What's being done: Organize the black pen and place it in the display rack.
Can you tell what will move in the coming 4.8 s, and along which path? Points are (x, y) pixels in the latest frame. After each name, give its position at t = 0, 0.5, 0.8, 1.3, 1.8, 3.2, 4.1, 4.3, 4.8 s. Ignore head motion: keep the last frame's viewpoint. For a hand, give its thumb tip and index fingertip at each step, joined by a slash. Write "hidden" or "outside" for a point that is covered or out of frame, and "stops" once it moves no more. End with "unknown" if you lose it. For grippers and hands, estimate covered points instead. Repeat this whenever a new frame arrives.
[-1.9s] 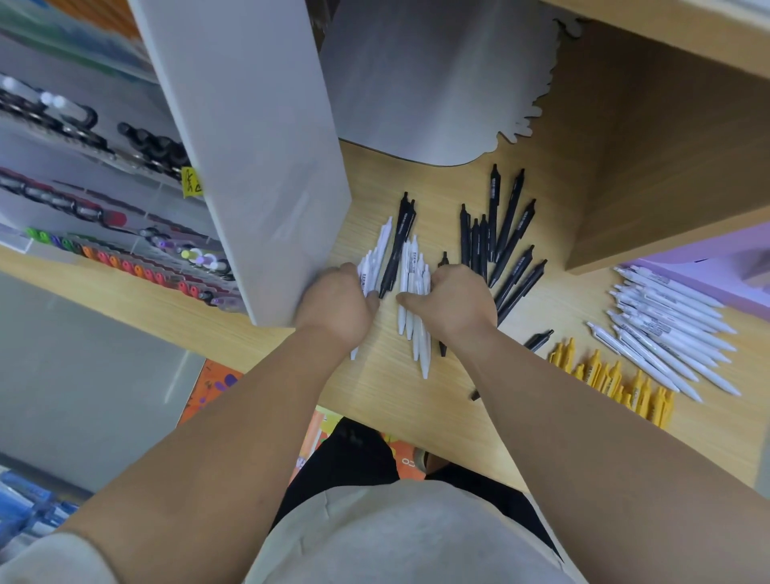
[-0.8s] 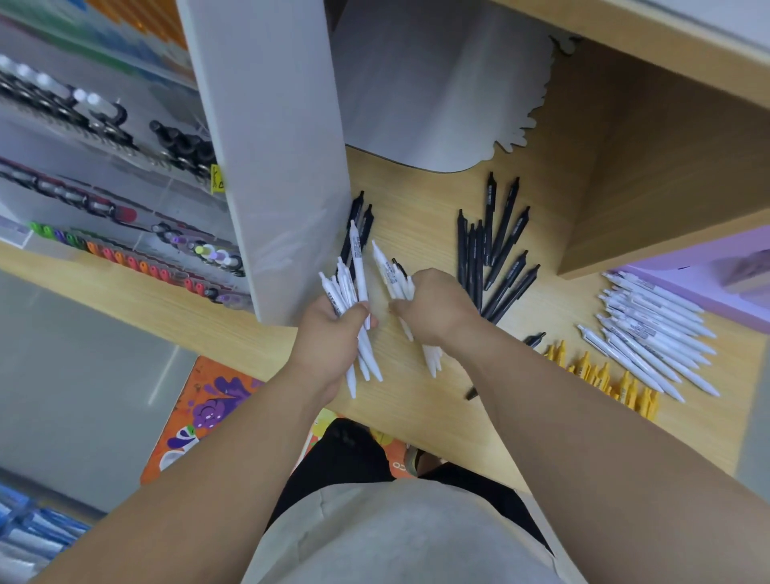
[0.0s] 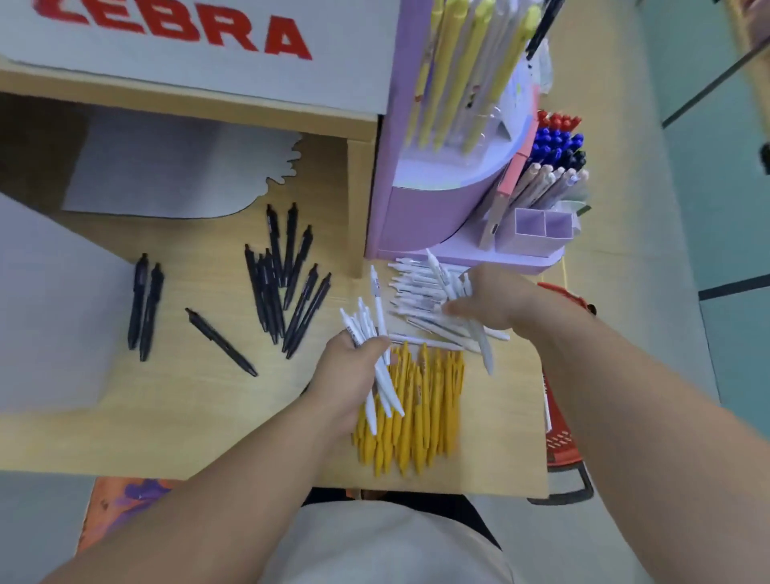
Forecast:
bunch of white pens: (375, 355) (379, 336) (397, 331) (422, 298) hidden hidden hidden hidden hidden
bunch of white pens: (462, 305) (415, 274) (431, 277) hidden hidden hidden hidden hidden hidden
bunch of yellow pens: (411, 407) (411, 407) (411, 407) (411, 407) (411, 407) (401, 402) (430, 415) (431, 415) (458, 401)
left hand: (383, 336)/(388, 344) (383, 317)/(386, 326) (400, 316)/(405, 321) (424, 277)/(429, 279) (384, 319)/(393, 307) (374, 380)/(346, 357) (406, 398)/(385, 378) (396, 392)/(379, 373) (273, 369)/(262, 358)
right hand: (440, 309)/(474, 302) (427, 283)/(430, 268) (445, 290)/(450, 260) (450, 260)/(450, 253) (461, 356)/(465, 344) (430, 390)/(466, 365) (464, 411)/(488, 395) (467, 403)/(491, 388) (359, 375)/(375, 361)

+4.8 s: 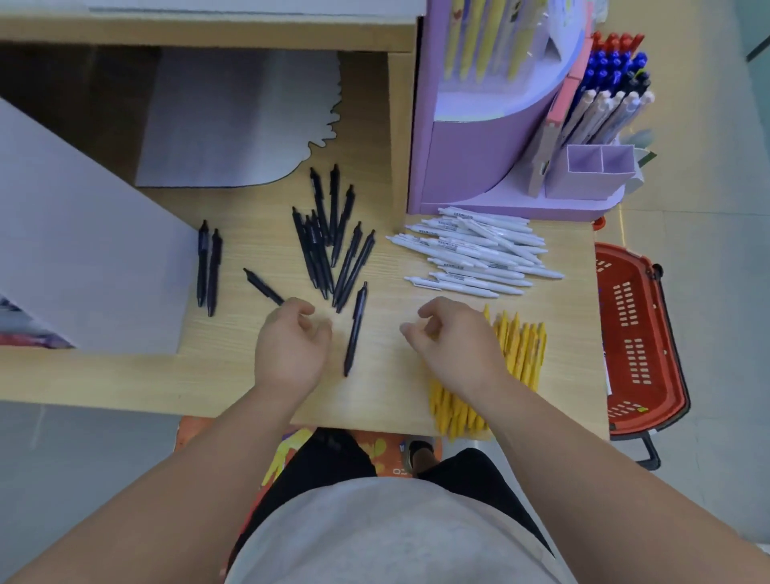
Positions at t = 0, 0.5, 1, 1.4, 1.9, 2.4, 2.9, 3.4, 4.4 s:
large bunch of black pens: (332, 238) (332, 238) (316, 230) (279, 243) (272, 260) (275, 263) (283, 258) (291, 266) (277, 269)
small bunch of black pens: hidden hidden hidden hidden hidden hidden (315, 296) (320, 270) (310, 279)
black click pen: (267, 289) (264, 254) (223, 244) hidden hidden hidden hidden hidden hidden
black click pen: (355, 329) (370, 289) (342, 229) hidden hidden hidden hidden hidden hidden
pair of black pens: (209, 267) (209, 267) (205, 244) hidden hidden hidden hidden hidden hidden
left hand: (322, 319)/(312, 310) (263, 275)/(258, 286) (239, 281)/(211, 255) (278, 246)/(255, 239) (268, 273)/(256, 252) (271, 266)/(251, 247) (299, 250)/(258, 241) (308, 262)/(282, 248) (293, 277)/(277, 274)
right hand: (404, 321)/(420, 310) (365, 285)/(372, 298) (308, 259)/(345, 243) (287, 295)/(302, 273) (276, 198)/(302, 189) (296, 240)/(311, 248) (314, 280)/(341, 313) (315, 265)/(336, 273) (305, 281)/(318, 288)

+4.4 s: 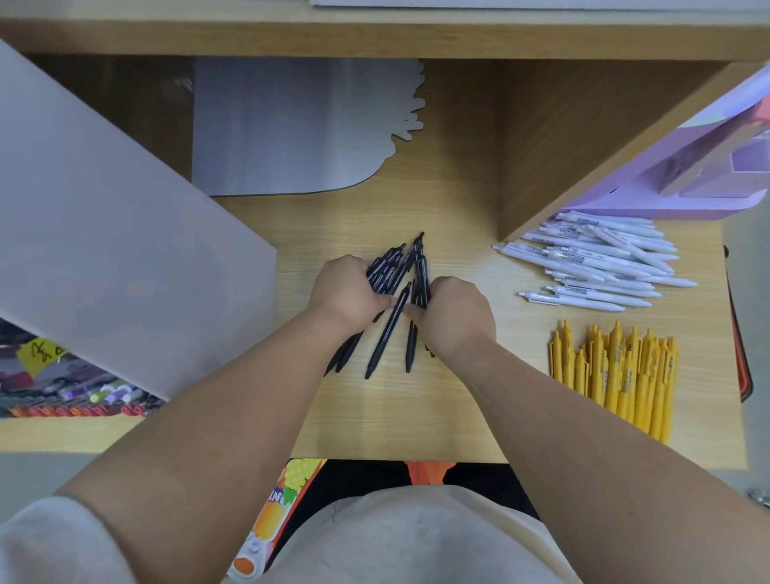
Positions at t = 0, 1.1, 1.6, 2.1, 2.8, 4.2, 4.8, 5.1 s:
large bunch of black pens: (375, 289) (337, 295) (366, 310) (349, 286) (356, 286) (395, 343) (349, 571) outside
small bunch of black pens: (420, 301) (405, 311) (408, 296) (413, 299) (431, 299) (480, 315) (422, 463) outside
left hand: (397, 299)/(377, 295) (345, 266)/(345, 274) (388, 291)/(388, 282) (363, 262)/(371, 267) (388, 288)/(371, 279) (434, 308)/(437, 309) (374, 507)/(386, 457) outside
right hand: (411, 303)/(433, 313) (362, 331)/(387, 330) (380, 321)/(389, 316) (387, 292)/(384, 312) (419, 318)/(428, 323) (442, 312)/(442, 320) (380, 515)/(405, 521) outside

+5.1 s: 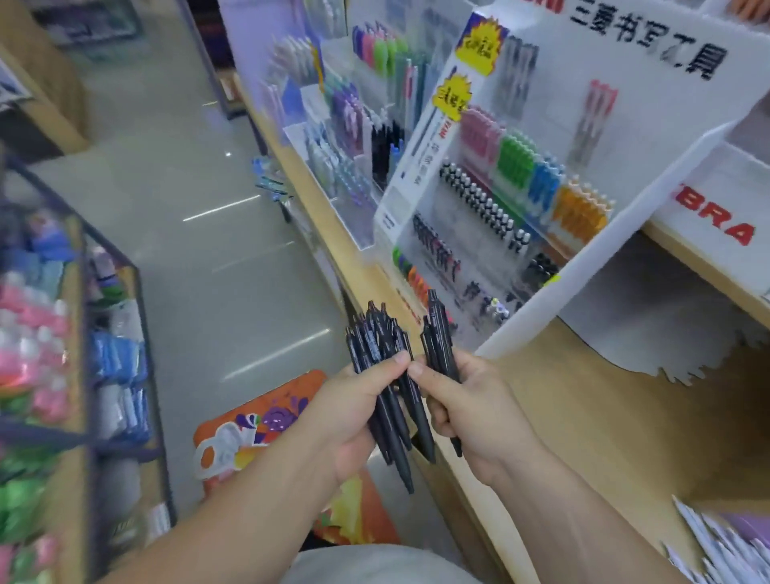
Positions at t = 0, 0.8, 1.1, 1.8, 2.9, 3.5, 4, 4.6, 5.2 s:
large bunch of black pens: (385, 383) (157, 158) (179, 90) (213, 30) (268, 7) (270, 11) (273, 7) (276, 4) outside
small bunch of black pens: (442, 359) (197, 138) (213, 74) (234, 6) outside outside outside (317, 4) hidden
black click pen: hidden hidden hidden (213, 33) outside outside (334, 16) (329, 8) (329, 8)
left hand: (413, 356)/(427, 363) (177, 153)/(180, 145) (195, 83)/(199, 78) (227, 20)/(236, 28) (282, 1)/(285, 11) (284, 4)/(289, 15) outside/(294, 15) outside/(296, 12) outside
right hand: (411, 368)/(416, 373) (190, 134)/(173, 143) (198, 75)/(194, 84) (221, 15)/(221, 12) outside outside (338, 3)/(343, 9) (312, 8)/(309, 11) outside/(301, 2)

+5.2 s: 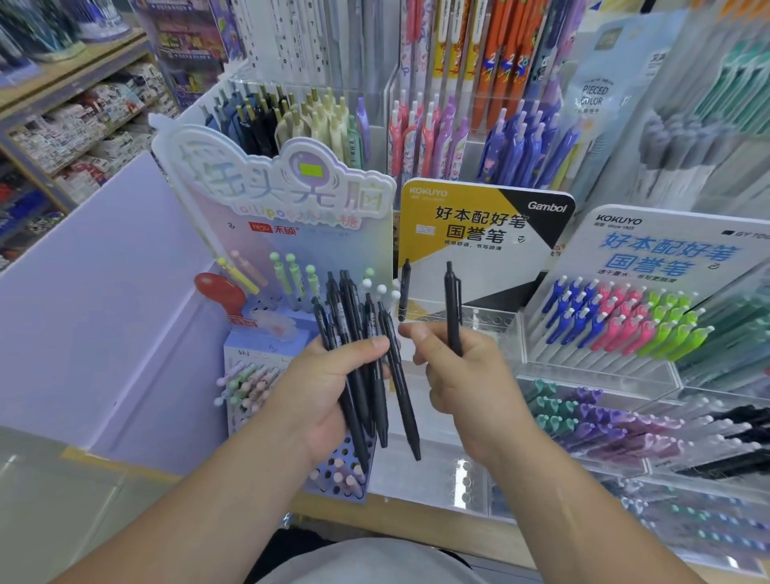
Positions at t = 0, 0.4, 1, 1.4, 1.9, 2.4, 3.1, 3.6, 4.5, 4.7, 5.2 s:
large bunch of black pens: (355, 365) (359, 376) (315, 376) (311, 382) (316, 383) (328, 386) (320, 389) (326, 389) (364, 389) (363, 387) (336, 386)
black click pen: (401, 383) (394, 400) (417, 281) (400, 300) (400, 300) (400, 300) (400, 300) hidden hidden hidden hidden
black click pen: (454, 313) (447, 310) (471, 251) (435, 274) (456, 280) (422, 296) (407, 301) (400, 307) (402, 298) stops
black click pen: hidden hidden hidden hidden hidden hidden hidden hidden (397, 380) (399, 381) (444, 269)
left hand: (393, 345)/(395, 334) (401, 362)/(406, 347) (346, 344)/(352, 353) (341, 346)/(346, 348) (347, 350)/(355, 354) (356, 354)/(360, 357) (350, 353)/(356, 358) (356, 354)/(360, 360) (402, 367)/(407, 365) (405, 372)/(404, 362) (367, 357)/(370, 357)
right hand: (416, 329)/(403, 335) (403, 349)/(407, 345) (429, 264)/(436, 254) (403, 291)/(407, 281) (461, 287)/(438, 294) (412, 304)/(415, 295) (400, 305)/(409, 270) (393, 322)/(412, 274) (408, 327)/(407, 330) (402, 331)/(406, 334) (455, 257)/(457, 232)

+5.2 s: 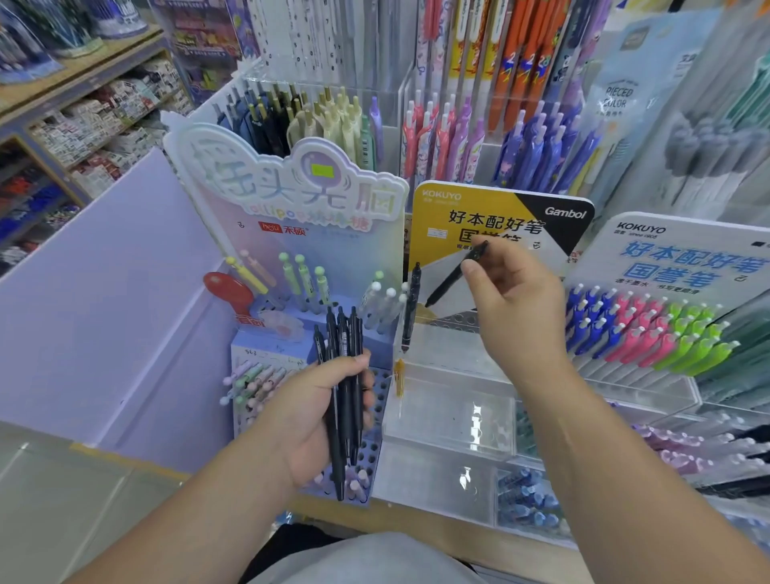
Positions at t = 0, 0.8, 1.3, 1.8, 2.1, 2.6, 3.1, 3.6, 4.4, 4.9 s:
large bunch of black pens: (343, 391) (344, 387) (366, 390) (349, 394) (342, 396) (346, 393) (355, 395) (367, 400) (342, 396) (341, 393)
black click pen: (456, 275) (425, 296) stops
black click pen: hidden hidden (396, 365) (469, 281) (453, 284) (438, 299) (441, 293) (441, 293) (441, 293) hidden
black click pen: hidden hidden hidden hidden hidden hidden hidden (392, 369) (446, 291) (437, 297)
left hand: (375, 363)/(378, 362) (376, 358)/(383, 349) (410, 376)/(404, 383) (388, 358)/(389, 366) (378, 358)/(381, 364) (380, 360)/(387, 358) (390, 373)/(399, 361) (402, 378)/(416, 381) (374, 359)/(383, 356) (370, 362)/(382, 352)
right hand: (468, 262)/(470, 237) (425, 286)/(429, 265) (406, 329)/(401, 323) (496, 257)/(497, 246) (465, 269)/(467, 254) (443, 284)/(442, 273) (423, 304)/(428, 299) (399, 346)/(399, 347) (454, 276)/(460, 261) (427, 294)/(432, 280)

